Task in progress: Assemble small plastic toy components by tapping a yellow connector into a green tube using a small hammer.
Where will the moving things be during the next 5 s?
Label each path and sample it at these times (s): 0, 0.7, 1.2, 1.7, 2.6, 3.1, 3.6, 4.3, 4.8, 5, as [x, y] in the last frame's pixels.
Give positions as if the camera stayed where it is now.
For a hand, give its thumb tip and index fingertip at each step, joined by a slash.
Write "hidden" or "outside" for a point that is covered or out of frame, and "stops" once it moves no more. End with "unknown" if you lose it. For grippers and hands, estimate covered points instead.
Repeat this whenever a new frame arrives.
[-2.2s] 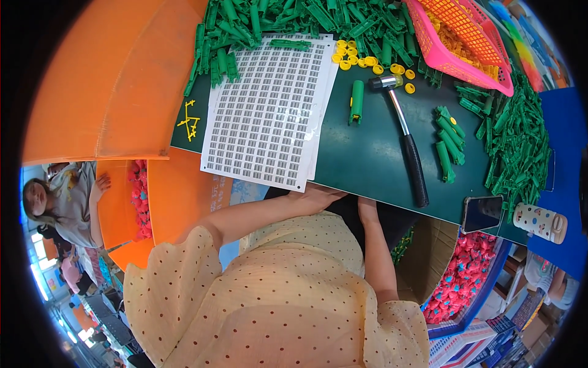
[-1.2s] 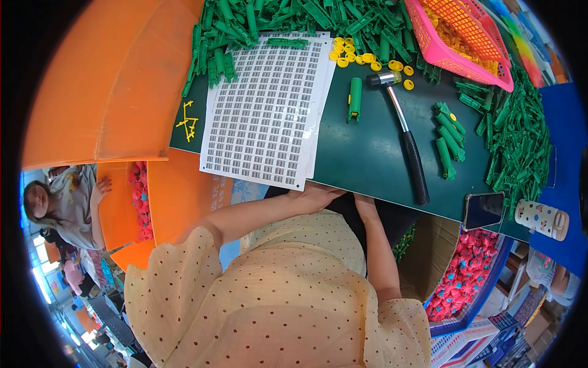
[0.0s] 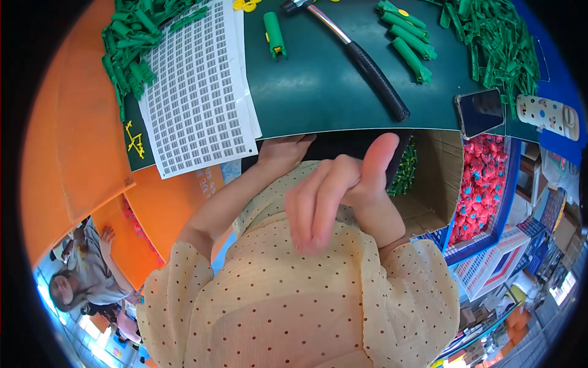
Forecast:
green plastic tube: [274, 35] [274, 35] [274, 35] [274, 35] [274, 35] [276, 25] [292, 30] [290, 32] [290, 32] [293, 24]
round yellow connector cap: outside outside outside outside outside outside outside [311, 21] hidden hidden
left hand: [306, 144]/[311, 132] [314, 133]/[310, 125] [317, 195]/[322, 184] [319, 212]/[312, 190] [264, 48]/[261, 31] [291, 40]/[284, 11] [305, 46]/[294, 25] [301, 41]/[292, 21] [303, 40]/[296, 20] [299, 38]/[293, 17]
right hand: [403, 131]/[322, 244] [368, 158]/[291, 227] [323, 210]/[291, 175] [307, 192]/[286, 144] [328, 101]/[318, 85] [320, 95]/[310, 92] outside [313, 28]/[290, 10] [298, 28]/[278, 7] [221, 109]/[165, 87]

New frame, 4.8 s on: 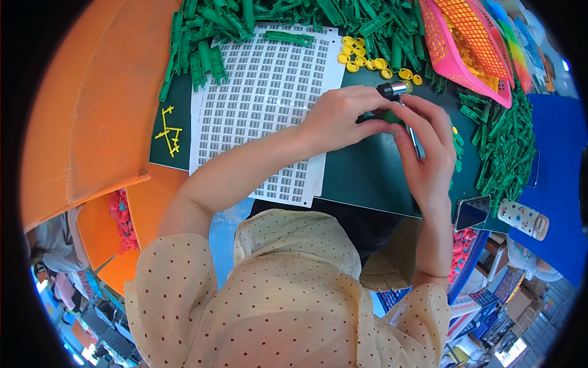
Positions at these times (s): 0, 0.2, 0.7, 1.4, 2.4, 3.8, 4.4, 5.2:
small mallet with black grip: [415, 143] [415, 143] [415, 143] [415, 143] [415, 143] [415, 143] [421, 145] [449, 170]
green plastic tube: [379, 116] [382, 109] [387, 104] [362, 63] [378, 115] [375, 118] [377, 116] [381, 115]
round yellow connector cap: hidden hidden hidden [342, 104] [390, 114] [387, 118] [386, 116] [375, 89]
left hand: [386, 129]/[389, 109] [382, 124]/[387, 103] [392, 122]/[391, 99] [370, 65]/[365, 47] [376, 128]/[379, 109] [374, 131]/[380, 110] [382, 132]/[380, 110] [384, 130]/[381, 111]
right hand: [397, 127]/[399, 106] [331, 178]/[309, 139] [316, 188]/[300, 145] [339, 112]/[346, 93] [391, 125]/[392, 107] [381, 127]/[392, 108] [411, 147]/[417, 140] [440, 170]/[448, 144]

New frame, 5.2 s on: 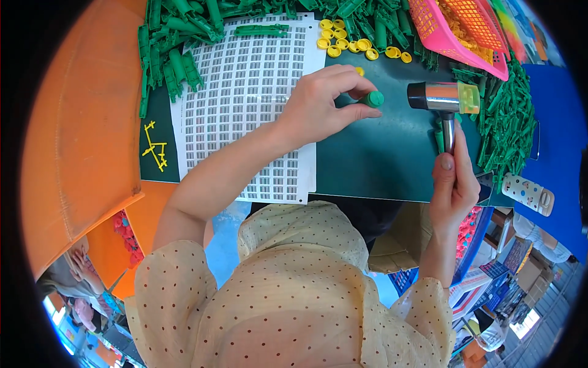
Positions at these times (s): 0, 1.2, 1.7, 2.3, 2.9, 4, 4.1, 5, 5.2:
small mallet with black grip: [448, 152] [402, 123] [402, 123] [402, 123] [402, 123] [411, 156] [410, 156] [407, 152] [406, 153]
green plastic tube: [369, 99] [355, 85] [353, 89] [350, 86] [349, 85] [368, 138] stops
round yellow connector cap: [359, 72] [368, 67] [373, 80] [363, 83] [361, 82] [387, 140] stops
left hand: [374, 115]/[369, 95] [359, 97]/[355, 76] [362, 102]/[355, 82] [357, 101]/[353, 82] [347, 97]/[353, 78] [371, 148]/[376, 131] [371, 148]/[375, 133] [369, 145]/[373, 128] [366, 146]/[371, 130]
right hand: [439, 151]/[444, 123] [372, 72]/[373, 59] [378, 97]/[386, 69] [369, 99]/[363, 74] [382, 113]/[383, 82] [372, 150]/[391, 130] [371, 150]/[391, 131] stops

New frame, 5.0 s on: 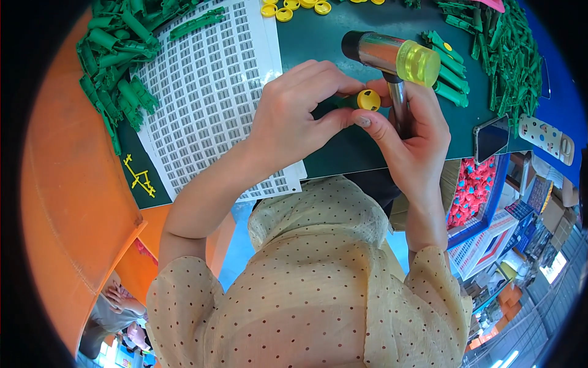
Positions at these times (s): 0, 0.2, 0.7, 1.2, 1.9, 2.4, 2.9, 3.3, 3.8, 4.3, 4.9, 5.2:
small mallet with black grip: [401, 115] [401, 116] [427, 129] [484, 172] [417, 72] [398, 89] stops
green plastic tube: [347, 102] [347, 103] [351, 103] [355, 106] [356, 108] [432, 168] hidden hidden hidden hidden hidden hidden
green plastic tube: [450, 95] [450, 95] [450, 95] [450, 95] [450, 95] [450, 95] [445, 88] [437, 93] [323, 48] [331, 62] [340, 73] [341, 76]
round yellow connector cap: [368, 100] [369, 101] [372, 102] [378, 107] [376, 109] [459, 167] hidden hidden hidden hidden hidden hidden
round yellow connector cap: [322, 7] [322, 7] [322, 7] [322, 7] [322, 7] [322, 7] [322, 7] [322, 7] [322, 7] [316, 18] [309, 31] [318, 40]
left hand: [355, 112]/[355, 92] [353, 114]/[352, 94] [355, 116]/[360, 91] [358, 116]/[366, 96] [360, 120]/[366, 99] [363, 136]/[357, 110] [362, 112]/[353, 102] [365, 123]/[372, 98] [342, 66]/[328, 41] [349, 80]/[335, 53] [343, 87]/[344, 62] [343, 90]/[344, 65]
right hand: [352, 117]/[375, 84] [351, 118]/[376, 86] [415, 125]/[411, 100] [491, 177]/[470, 157] [413, 70]/[411, 45] [442, 169]/[454, 155] [441, 112]/[451, 90] [433, 106]/[444, 89] [335, 15]/outside [333, 29]/[331, 19] [322, 31]/[322, 22] [327, 38]/[326, 32]

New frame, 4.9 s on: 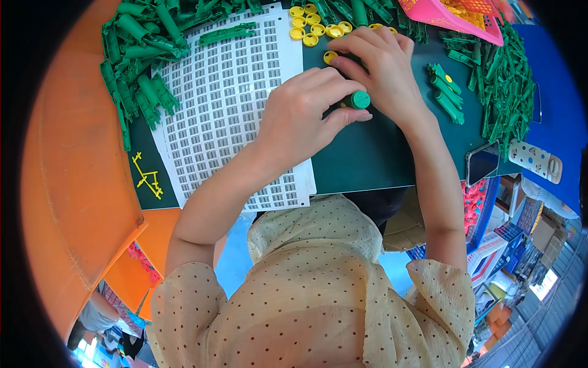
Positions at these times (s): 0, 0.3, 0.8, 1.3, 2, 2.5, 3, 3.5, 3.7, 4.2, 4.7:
small mallet with black grip: [402, 118] [402, 118] [402, 118] [402, 118] [402, 118] [402, 118] [402, 118] [406, 121] [422, 121] [488, 212] [433, 112]
green plastic tube: [354, 100] [354, 103] [359, 112] [354, 116] [353, 118] [352, 120] [352, 121] [352, 121] [350, 119] [353, 119] [354, 122]
round yellow connector cap: [330, 58] [336, 67] [342, 69] [370, 114] [372, 118] [371, 121] [369, 123] [370, 124] [368, 120] [372, 119] [373, 125]
left hand: [355, 113]/[359, 91] [355, 116]/[359, 94] [366, 129]/[363, 107] [358, 125]/[358, 106] [355, 127]/[357, 111] [354, 130]/[358, 113] [357, 132]/[352, 116] [363, 133]/[360, 113] [361, 131]/[355, 110] [365, 129]/[359, 111] [368, 136]/[361, 116]
right hand: [340, 59]/[341, 51] [343, 66]/[343, 60] [347, 74]/[342, 65] [374, 128]/[378, 115] [364, 128]/[372, 107] [364, 134]/[370, 110] [359, 136]/[367, 110] [395, 128]/[409, 108] [418, 125]/[424, 111] [484, 212]/[457, 177] [432, 114]/[430, 99]

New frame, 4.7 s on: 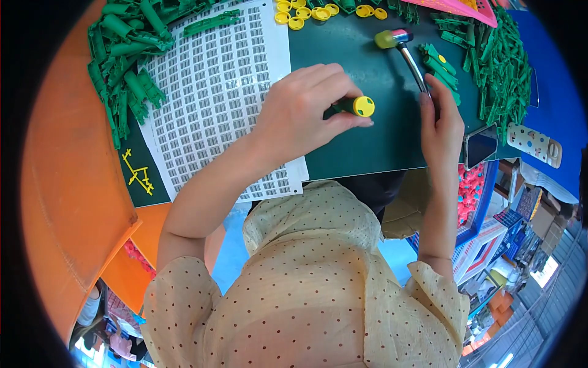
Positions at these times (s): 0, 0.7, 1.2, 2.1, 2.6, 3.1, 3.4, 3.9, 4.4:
green plastic tube: [345, 105] [410, 196] hidden hidden hidden hidden hidden hidden hidden
green plastic tube: [446, 89] [446, 89] [435, 97] [344, 85] [347, 96] [343, 102] stops
round yellow connector cap: [364, 107] [412, 186] hidden hidden hidden hidden hidden hidden hidden
round yellow connector cap: [363, 11] [363, 11] [363, 11] [361, 71] [368, 87] [361, 99] stops
left hand: [360, 119]/[351, 99] [365, 140]/[362, 117] [364, 118]/[365, 95] [346, 98]/[349, 74] [345, 110]/[349, 86] [348, 114]/[351, 89] [347, 112]/[347, 95] [351, 118]/[353, 96] [349, 119]/[350, 101]
right hand: [426, 96]/[423, 81] [451, 154]/[459, 138] [432, 117]/[440, 104] [371, 79]/[364, 65] [373, 101]/[371, 81] [357, 118]/[364, 88] [349, 114]/[360, 85] [357, 111]/[363, 83] [360, 115]/[360, 90]

